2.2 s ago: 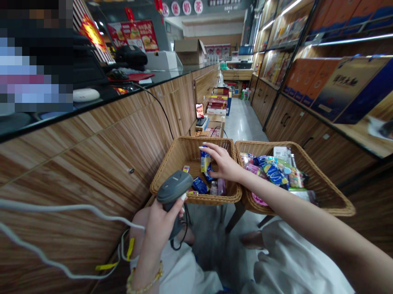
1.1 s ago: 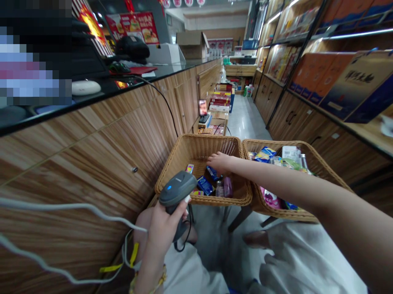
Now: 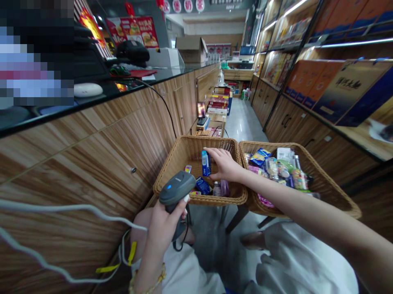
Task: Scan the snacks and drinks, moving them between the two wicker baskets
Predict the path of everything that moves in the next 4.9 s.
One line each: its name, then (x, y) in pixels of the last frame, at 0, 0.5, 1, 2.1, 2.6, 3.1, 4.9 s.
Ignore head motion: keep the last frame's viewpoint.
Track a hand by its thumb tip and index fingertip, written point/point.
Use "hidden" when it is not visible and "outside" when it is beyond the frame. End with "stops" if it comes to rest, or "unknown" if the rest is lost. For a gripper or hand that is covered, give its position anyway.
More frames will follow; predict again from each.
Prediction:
slim blue snack pack: (206, 163) (205, 164) (205, 163) hidden (269, 158) stops
dark blue snack packet: (203, 186) (203, 186) (203, 186) (203, 186) (200, 188) (199, 173) (231, 148)
left hand: (188, 197)/(185, 205) (191, 195)/(188, 202) (191, 195)/(188, 203) (189, 194)/(185, 198) (180, 197)/(178, 210) unknown
right hand: (210, 176)/(202, 149) (210, 175)/(201, 149) (210, 175)/(201, 149) (240, 162)/(235, 145) (208, 190)/(195, 183) (206, 183)/(194, 167) (231, 151)/(228, 133)

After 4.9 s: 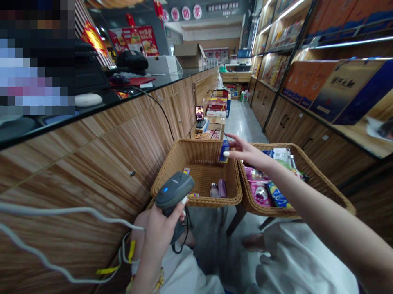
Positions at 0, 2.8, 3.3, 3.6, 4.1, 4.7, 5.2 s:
gray barcode scanner: (174, 193) (166, 198) (179, 194) (182, 194) (181, 194) (169, 180) (169, 169)
dark blue snack packet: (224, 150) hidden (250, 154) (250, 154) (250, 154) (250, 154) hidden
purple candy box: (193, 195) (197, 163) (206, 162) (207, 162) (207, 162) (245, 142) (248, 157)
left hand: (185, 200)/(183, 205) (172, 204)/(171, 209) (188, 202)/(187, 211) (191, 201)/(191, 211) (190, 201)/(190, 211) (180, 188)/(175, 191) (177, 177)/(170, 176)
right hand: (223, 154)/(222, 136) (201, 174)/(190, 152) (216, 165)/(197, 153) (217, 165)/(198, 153) (216, 166)/(197, 153) (245, 150)/(239, 132) (234, 156)/(228, 147)

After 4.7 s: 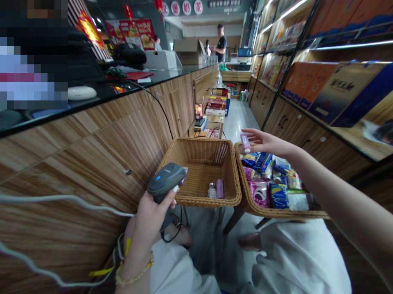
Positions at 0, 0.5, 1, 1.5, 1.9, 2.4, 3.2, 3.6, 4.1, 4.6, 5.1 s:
gray barcode scanner: (166, 180) (167, 169) (163, 170) (166, 172) (174, 170) stops
purple candy box: (246, 142) (250, 157) stops
purple candy box: (184, 175) (184, 175) (184, 175) (186, 166) (200, 152) (204, 151) (204, 150) (253, 149) (260, 173) stops
small clear bottle: (212, 191) (212, 191) (212, 191) (212, 191) (212, 191) (212, 191) (212, 191) (212, 191) (212, 191) (212, 191) (205, 179)
left hand: (178, 188)/(173, 191) (175, 177)/(168, 176) (170, 178)/(168, 180) (173, 180)/(170, 179) (182, 179)/(177, 178) (183, 179)/(178, 182) (182, 176)/(178, 180) (183, 177)/(179, 178) (181, 178)/(178, 181) stops
right hand: (245, 151)/(240, 132) (233, 156)/(228, 147) (181, 184)/(182, 169) (182, 177)/(186, 164) (205, 144)/(200, 158) (209, 141)/(199, 155) (208, 143)/(199, 154) (256, 158)/(249, 136) (223, 165)/(217, 159) (214, 185)/(207, 189) (211, 177)/(204, 174)

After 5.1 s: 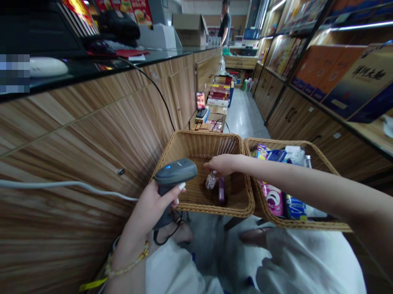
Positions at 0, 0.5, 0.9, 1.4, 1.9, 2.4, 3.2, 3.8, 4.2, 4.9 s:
small clear bottle: (211, 180) (205, 163) (210, 160) (210, 155) (210, 155) (221, 152) (262, 148) hidden hidden hidden
purple candy box: (222, 189) (222, 189) (222, 189) (222, 189) (222, 189) (222, 189) (222, 189) (222, 189) (210, 189) (215, 157)
right hand: (217, 176)/(209, 172) (214, 164)/(207, 158) (217, 164)/(209, 156) (217, 157)/(213, 150) (217, 157)/(213, 150) (225, 152)/(220, 144) (263, 143)/(258, 142) (215, 181)/(208, 183) (212, 181)/(209, 182) (211, 147)/(207, 156)

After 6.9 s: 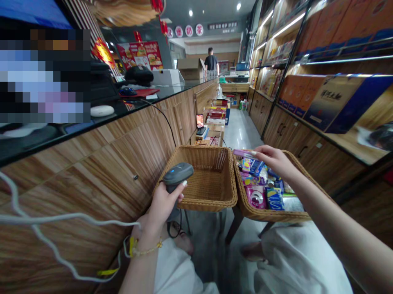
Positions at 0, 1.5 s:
gray barcode scanner: (177, 176) (238, 183)
left hand: (188, 182)/(182, 184) (213, 182)/(213, 190)
right hand: (252, 153)/(253, 156) (227, 195)/(224, 193)

